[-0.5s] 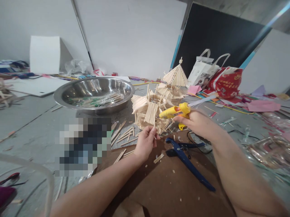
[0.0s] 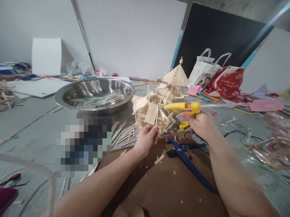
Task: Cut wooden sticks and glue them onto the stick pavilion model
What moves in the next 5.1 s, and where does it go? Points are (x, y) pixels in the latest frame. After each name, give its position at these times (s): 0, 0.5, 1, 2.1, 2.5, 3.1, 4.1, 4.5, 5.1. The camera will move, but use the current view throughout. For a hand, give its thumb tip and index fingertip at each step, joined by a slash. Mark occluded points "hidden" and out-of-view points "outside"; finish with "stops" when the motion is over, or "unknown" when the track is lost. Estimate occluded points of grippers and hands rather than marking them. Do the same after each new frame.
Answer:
yellow hot glue gun: (185, 108) (181, 110) (181, 110) (180, 110) (188, 108) (190, 108) (172, 102) (168, 102) (168, 102)
left hand: (158, 125)/(157, 133) (159, 124)/(157, 132) (160, 123)/(157, 130) (159, 125)/(156, 128) (165, 146)/(163, 149) (130, 152)/(131, 152) (143, 120)/(139, 128) (143, 119)/(141, 125) (143, 120)/(143, 125)
right hand: (182, 114)/(183, 116) (178, 116)/(179, 117) (178, 116)/(180, 117) (178, 116)/(179, 118) (185, 114)/(185, 118) (187, 116)/(187, 120) (169, 109)/(170, 108) (165, 109)/(167, 108) (165, 109)/(167, 108)

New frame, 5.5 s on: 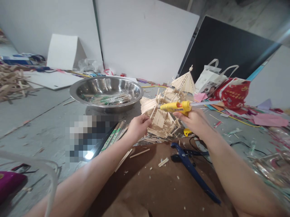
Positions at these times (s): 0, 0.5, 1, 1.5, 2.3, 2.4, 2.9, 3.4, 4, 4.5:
yellow hot glue gun: (179, 107) (173, 113) (173, 113) (177, 110) (176, 108) (176, 107) (176, 107) (188, 111) (191, 110) (178, 105)
short wooden stick: (140, 153) (140, 153) (140, 153) (140, 153) (140, 153) (140, 153) (140, 153) (140, 153) (146, 130) (151, 111)
left hand: (151, 121)/(151, 126) (151, 121)/(151, 126) (151, 120)/(150, 127) (152, 120)/(151, 127) (153, 121)/(152, 127) (154, 121)/(153, 127) (154, 120)/(153, 126) (143, 144)/(140, 145) (143, 147)/(145, 149) (146, 125)/(150, 123)
right hand: (176, 114)/(176, 113) (171, 119)/(172, 118) (171, 119)/(173, 118) (175, 116)/(174, 115) (173, 113)/(175, 113) (173, 114)/(175, 113) (174, 114)/(175, 113) (185, 117)/(183, 119) (188, 117)/(185, 119) (175, 111)/(174, 109)

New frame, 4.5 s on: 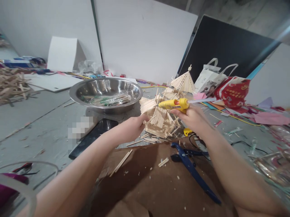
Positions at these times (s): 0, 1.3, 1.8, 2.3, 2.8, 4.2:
yellow hot glue gun: (177, 105) (175, 102) (175, 102) (176, 102) (170, 109) (175, 104)
left hand: (146, 126)/(149, 123) (148, 121)/(146, 127) (151, 120)/(147, 128) (149, 119)/(146, 128) (148, 121)/(147, 128) (152, 122)/(151, 130)
right hand: (174, 111)/(173, 109) (172, 110)/(173, 107) (171, 109)/(175, 107) (173, 110)/(174, 108) (168, 117)/(171, 117) (171, 110)/(173, 108)

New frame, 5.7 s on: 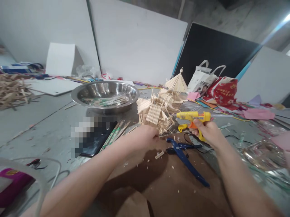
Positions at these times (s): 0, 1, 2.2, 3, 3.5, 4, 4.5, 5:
yellow hot glue gun: hidden (191, 139) (208, 136) (215, 143) stops
left hand: (157, 138)/(155, 142) (135, 147)/(134, 147) (137, 146)/(136, 145) (136, 146)/(136, 146) (137, 146)/(137, 147) (137, 147)/(137, 147) (137, 147)/(137, 147) (136, 149)/(135, 148)

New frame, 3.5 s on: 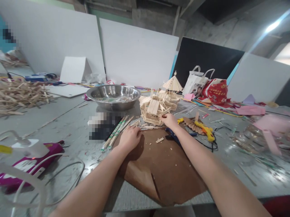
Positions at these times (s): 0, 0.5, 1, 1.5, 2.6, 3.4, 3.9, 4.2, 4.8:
short wooden stick: hidden hidden hidden hidden hidden hidden (156, 130) (165, 135) (153, 111)
left hand: (140, 133)/(140, 134) (140, 133)/(140, 135) (140, 133)/(140, 135) (140, 135)/(139, 135) (139, 141)/(136, 143) (136, 129)/(134, 130) (155, 132)/(154, 133) (164, 138)/(164, 141) (154, 115)/(152, 121)
right hand: (160, 118)/(161, 119) (165, 121)/(165, 122) (171, 121)/(169, 121) (164, 139)/(161, 139) (167, 138)/(164, 138) (166, 139)/(164, 140) (167, 134)/(164, 130) (167, 133)/(165, 133) (167, 132)/(165, 134)

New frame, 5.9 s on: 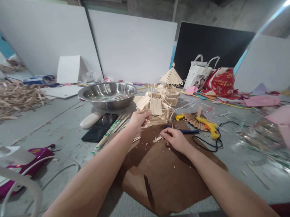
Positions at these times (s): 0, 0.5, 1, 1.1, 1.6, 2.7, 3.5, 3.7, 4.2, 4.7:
blue-handled cutter: (182, 131) (182, 131) (182, 131) (182, 131) (182, 131) (182, 131) (182, 131) (181, 137) (178, 129) (177, 118)
short wooden stick: (150, 107) (150, 107) (150, 107) (150, 107) (150, 107) (150, 109) (162, 134) (160, 132) (159, 130) (152, 123)
left hand: (151, 111)/(149, 116) (152, 111)/(149, 116) (150, 112)/(148, 119) (150, 113)/(148, 120) (150, 112)/(148, 119) (151, 114)/(148, 121) (159, 138)/(157, 143) (156, 137)/(154, 142) (156, 135)/(154, 141) (153, 129)/(156, 131)
right hand: (162, 134)/(161, 136) (163, 134)/(161, 136) (162, 135)/(161, 137) (162, 134)/(161, 137) (163, 134)/(161, 137) (169, 127)/(168, 129) (167, 130)/(167, 129) (175, 139)/(182, 138) (184, 138)/(186, 138) (185, 130)/(183, 132)

